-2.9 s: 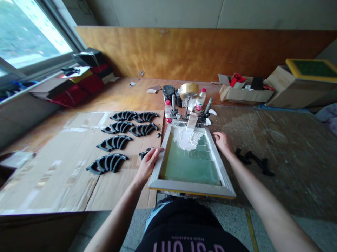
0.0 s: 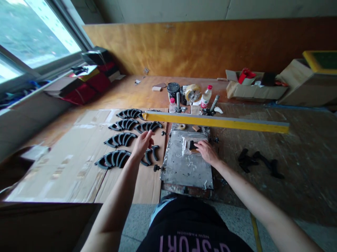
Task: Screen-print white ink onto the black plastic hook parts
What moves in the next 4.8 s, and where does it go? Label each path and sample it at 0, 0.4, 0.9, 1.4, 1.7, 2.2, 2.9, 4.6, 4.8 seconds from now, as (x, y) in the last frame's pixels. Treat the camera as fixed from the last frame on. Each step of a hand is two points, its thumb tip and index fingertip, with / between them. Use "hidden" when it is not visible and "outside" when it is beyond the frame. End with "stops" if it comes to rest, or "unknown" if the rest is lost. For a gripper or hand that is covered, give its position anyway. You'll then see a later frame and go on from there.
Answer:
screen printing frame with green mesh: (210, 122) (199, 143) (192, 159) (192, 160) (192, 161) (210, 120) (188, 122) (196, 156) (191, 159)
small wooden squeegee: (195, 110) (195, 110) (193, 131) (191, 144) (193, 129) (197, 114) stops
black plastic hook: (194, 146) hidden hidden hidden hidden (195, 145) (134, 169) (136, 163) (136, 163)
left hand: (151, 132)/(154, 136) (159, 129)/(169, 132) (170, 156)/(169, 150) (170, 156)/(169, 151) (169, 155)/(167, 148) (157, 119)/(167, 121) (135, 168)/(140, 173) (161, 144)/(168, 144) (170, 157)/(167, 150)
right hand: (198, 148)/(194, 146) (204, 144)/(203, 140) (193, 134)/(191, 134) (196, 147)/(191, 148) (191, 134)/(187, 127) (202, 144)/(201, 138) (244, 159)/(241, 156) (222, 138)/(218, 134) (201, 128)/(200, 116)

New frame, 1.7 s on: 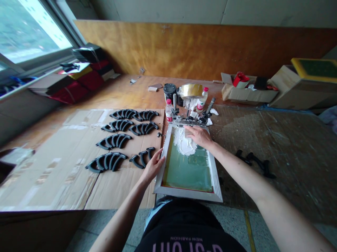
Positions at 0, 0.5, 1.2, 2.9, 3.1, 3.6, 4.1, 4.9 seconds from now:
screen printing frame with green mesh: (189, 162) (206, 121) (184, 123) (192, 158) (188, 161) (187, 161) (189, 162) (198, 126)
small wooden squeegee: (190, 132) (194, 116) (194, 116) (194, 116) (194, 116) (190, 146) (190, 124) (192, 114)
black plastic hook: hidden (191, 147) (129, 172) (131, 166) stops
black plastic hook: (238, 157) (238, 157) (239, 162) hidden hidden hidden hidden (172, 163)
left hand: (165, 157)/(163, 150) (153, 121)/(164, 123) (130, 171)/(135, 176) (157, 146)/(164, 146) (166, 159)/(163, 152) (166, 159)/(164, 153) (158, 151)/(163, 148) (166, 161)/(172, 166)
right hand: (188, 136)/(184, 129) (198, 146)/(197, 140) (238, 160)/(235, 157) (218, 140)/(214, 136) (197, 130)/(197, 118) (192, 149)/(190, 151) (192, 127)/(191, 116) (187, 162)/(184, 161)

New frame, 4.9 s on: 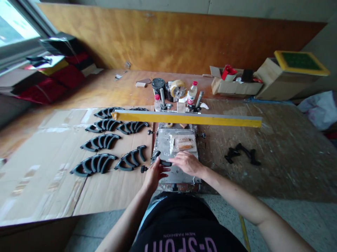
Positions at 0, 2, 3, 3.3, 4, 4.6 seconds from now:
screen printing frame with green mesh: (185, 118) (185, 118) (185, 138) (179, 158) (179, 157) (189, 126)
small wooden squeegee: (181, 107) (181, 107) (181, 107) (181, 121) (181, 143) (182, 110)
black plastic hook: (161, 160) (127, 152) hidden hidden hidden hidden
left hand: (157, 158)/(163, 163) (127, 150)/(130, 154) (138, 125)/(153, 127) (158, 154)/(152, 148) (158, 155)/(154, 149) (138, 117)/(150, 118)
right hand: (178, 158)/(175, 157) (139, 145)/(141, 143) (198, 137)/(197, 135) (182, 126)/(180, 117) (181, 144)/(179, 146) (197, 130)/(198, 127)

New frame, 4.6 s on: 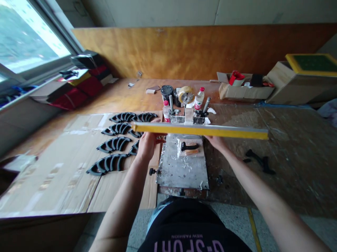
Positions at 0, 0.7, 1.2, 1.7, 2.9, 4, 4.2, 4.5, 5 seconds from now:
screen printing frame with green mesh: (197, 130) (195, 125) (195, 125) (189, 159) (188, 160) (198, 124) (198, 124) (198, 124) (190, 156)
small wooden squeegee: (189, 115) (189, 115) (189, 115) (189, 115) (187, 124) (192, 116) stops
black plastic hook: (189, 146) (141, 167) (144, 172) stops
black plastic hook: (246, 160) (242, 165) (194, 147) hidden hidden hidden (137, 172) stops
black plastic hook: (254, 155) (254, 155) (254, 155) (254, 155) (254, 155) (251, 155) (243, 150) (191, 146) hidden
left hand: (151, 122)/(160, 123) (144, 164)/(144, 175) (150, 130)/(154, 134) (159, 147)/(163, 147) (159, 152)/(161, 148) unknown
right hand: (205, 134)/(205, 132) (241, 156)/(247, 155) (196, 148)/(193, 145) (214, 135)/(212, 134) (190, 127)/(188, 117) (250, 155)/(250, 155) (241, 153)/(245, 153) (195, 149)/(190, 147) unknown

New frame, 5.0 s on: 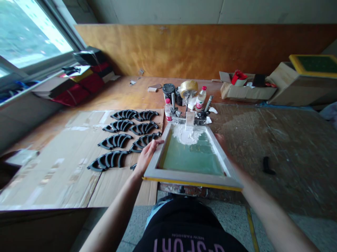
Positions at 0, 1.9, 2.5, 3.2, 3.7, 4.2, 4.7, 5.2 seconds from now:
screen printing frame with green mesh: (191, 154) (188, 123) (188, 123) (203, 121) (188, 159) (187, 159) (188, 160) (206, 123)
small wooden squeegee: (190, 119) (190, 119) (190, 119) (190, 119) (190, 119) (185, 147) (183, 137) (189, 112)
black plastic hook: hidden (182, 148) (130, 175) stops
black plastic hook: (267, 166) (267, 166) (262, 161) (189, 145) hidden hidden hidden (190, 145)
left hand: (156, 141)/(163, 142) (176, 149)/(181, 152) (135, 172)/(136, 185) (151, 114)/(159, 126) (163, 156)/(162, 149) (164, 158)/(164, 153) (164, 157)/(163, 152) (154, 121)/(162, 122)

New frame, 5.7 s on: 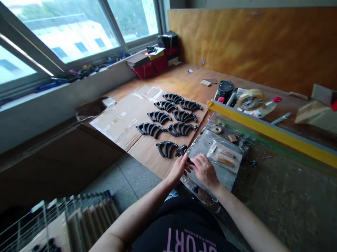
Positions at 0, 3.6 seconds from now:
black plastic hook: (184, 155) (177, 147)
left hand: (186, 154)/(189, 162) (144, 184)/(144, 187)
right hand: (193, 164)/(191, 160) (176, 144)/(175, 143)

